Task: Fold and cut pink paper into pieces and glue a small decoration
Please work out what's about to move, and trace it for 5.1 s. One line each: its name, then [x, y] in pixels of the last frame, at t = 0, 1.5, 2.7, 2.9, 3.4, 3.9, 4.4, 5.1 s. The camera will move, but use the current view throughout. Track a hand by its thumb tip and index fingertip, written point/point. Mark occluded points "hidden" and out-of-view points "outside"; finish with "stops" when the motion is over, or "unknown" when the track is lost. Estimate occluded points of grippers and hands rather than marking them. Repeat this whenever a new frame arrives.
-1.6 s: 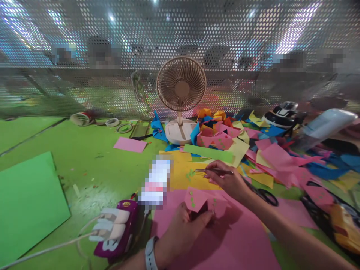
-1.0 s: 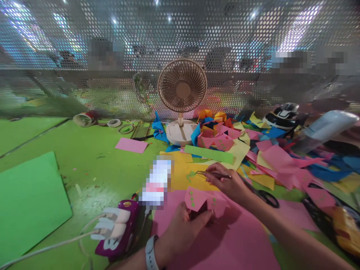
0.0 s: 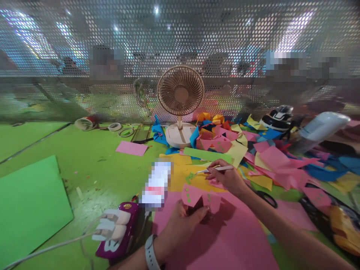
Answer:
metal tweezers: [215, 170] [219, 168] [236, 189] [238, 190] [239, 196] [242, 198] [244, 202] [246, 203]
small folded pink paper decoration: [200, 199] [197, 196] [193, 190] [191, 191] [190, 191] [190, 192] stops
tiny green paper cutout: [194, 175] [196, 171] [207, 193] [206, 190] [203, 192] [203, 192] [205, 192] [206, 195]
left hand: [212, 207]/[212, 207] [209, 203]/[208, 204] [204, 197]/[205, 199] [202, 197]/[202, 196] [200, 194]/[202, 191] [200, 197]/[200, 193] [201, 196]/[200, 195] [203, 198]/[202, 199]
right hand: [208, 168]/[210, 168] [213, 167]/[211, 169] [235, 185]/[230, 187] [237, 187]/[232, 187] [235, 193]/[231, 193] [236, 195]/[231, 195] [238, 198]/[234, 197] [239, 198]/[234, 197]

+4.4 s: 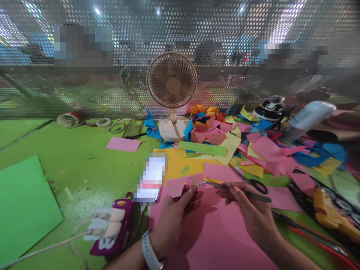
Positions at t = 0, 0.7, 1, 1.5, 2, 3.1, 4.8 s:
metal tweezers: [237, 192] [239, 192] [246, 189] [239, 187] [237, 194] [272, 172] hidden
small folded pink paper decoration: [185, 185] [187, 186] [188, 187] [200, 197] [197, 202] [225, 164] hidden
tiny green paper cutout: [199, 184] [200, 187] [201, 189] [214, 205] hidden hidden hidden
left hand: [195, 189]/[194, 188] [198, 191]/[197, 191] [200, 192]/[199, 193] [213, 206]/[213, 210] [217, 209]/[216, 200] [200, 195]/[201, 206] [208, 206]/[210, 217]
right hand: [231, 188]/[227, 187] [232, 189]/[227, 188] [240, 183]/[233, 181] [221, 195]/[224, 183] [217, 202]/[221, 188] [253, 169]/[255, 161] unknown

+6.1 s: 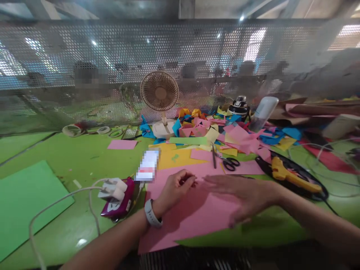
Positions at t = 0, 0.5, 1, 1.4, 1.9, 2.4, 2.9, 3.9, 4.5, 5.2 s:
large pink paper sheet: [190, 201] [190, 201] [190, 201] [190, 201] [194, 197] [191, 190] [192, 188] [189, 195] [185, 192] [182, 193]
left hand: [196, 179]/[196, 182] [212, 239]/[214, 188] unknown
right hand: [232, 218]/[206, 187] [219, 200]/[207, 177] [216, 171]/[213, 159] [210, 168]/[210, 162] [208, 163]/[210, 162] [208, 153]/[208, 153] [215, 160]/[213, 160] [215, 172]/[220, 177] [214, 195]/[205, 177] [217, 211]/[202, 182]

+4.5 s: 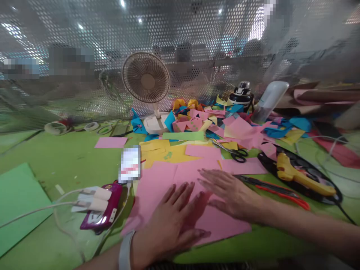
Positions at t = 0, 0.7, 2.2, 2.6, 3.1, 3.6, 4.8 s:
large pink paper sheet: [179, 197] [177, 192] stops
left hand: [203, 237]/[203, 194] [199, 231]/[201, 194] [197, 232]/[198, 192] [196, 228]/[198, 191] [196, 228]/[197, 191] [196, 228]/[197, 191] [198, 231]/[198, 190]
right hand: [210, 203]/[200, 181] [213, 223]/[197, 187] [208, 218]/[196, 186] [210, 215]/[197, 184] [212, 211]/[198, 180] [218, 215]/[204, 179] [211, 181]/[212, 165]

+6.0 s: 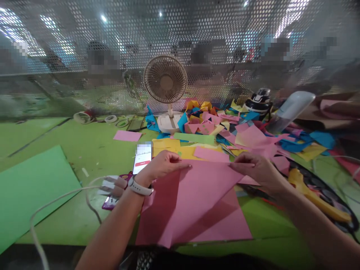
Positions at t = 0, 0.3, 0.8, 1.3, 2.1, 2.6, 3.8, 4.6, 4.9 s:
large pink paper sheet: [190, 194] [189, 191] [189, 191] [191, 186] [191, 189] [190, 192] [190, 184] [187, 201] [186, 205]
left hand: [191, 166]/[172, 169] [188, 165]/[170, 167] [186, 163]/[172, 168] [184, 163]/[176, 168] [186, 165]/[176, 169] [187, 165]/[174, 170] [185, 165]/[179, 170] [188, 171]/[178, 175] [191, 175]/[179, 178]
right hand: [231, 164]/[233, 165] [231, 159]/[228, 163] [231, 156]/[229, 160] [236, 151]/[230, 154] [235, 152]/[233, 155] [234, 153]/[233, 155] [238, 148]/[237, 152] [241, 150]/[238, 151] [209, 207]/[199, 178]

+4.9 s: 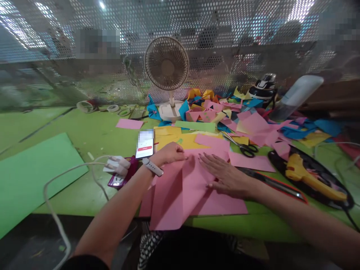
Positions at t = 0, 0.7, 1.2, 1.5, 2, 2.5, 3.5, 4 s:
large pink paper sheet: [186, 184] [184, 178] [181, 175] [179, 176] [181, 173] [185, 172] [179, 179] [196, 152]
left hand: [190, 158]/[179, 161] [215, 220]/[214, 179] [209, 237]/[214, 184] [209, 238]/[214, 185] [222, 222]/[214, 182] [229, 209]/[223, 171] [174, 214]/[198, 219] [192, 155]/[209, 143]
right hand: [207, 186]/[199, 160] [206, 191]/[199, 163] [210, 181]/[204, 157] [216, 164]/[214, 147] [226, 154]/[224, 141] [226, 153]/[223, 141] [236, 152]/[223, 141] [226, 163]/[213, 145]

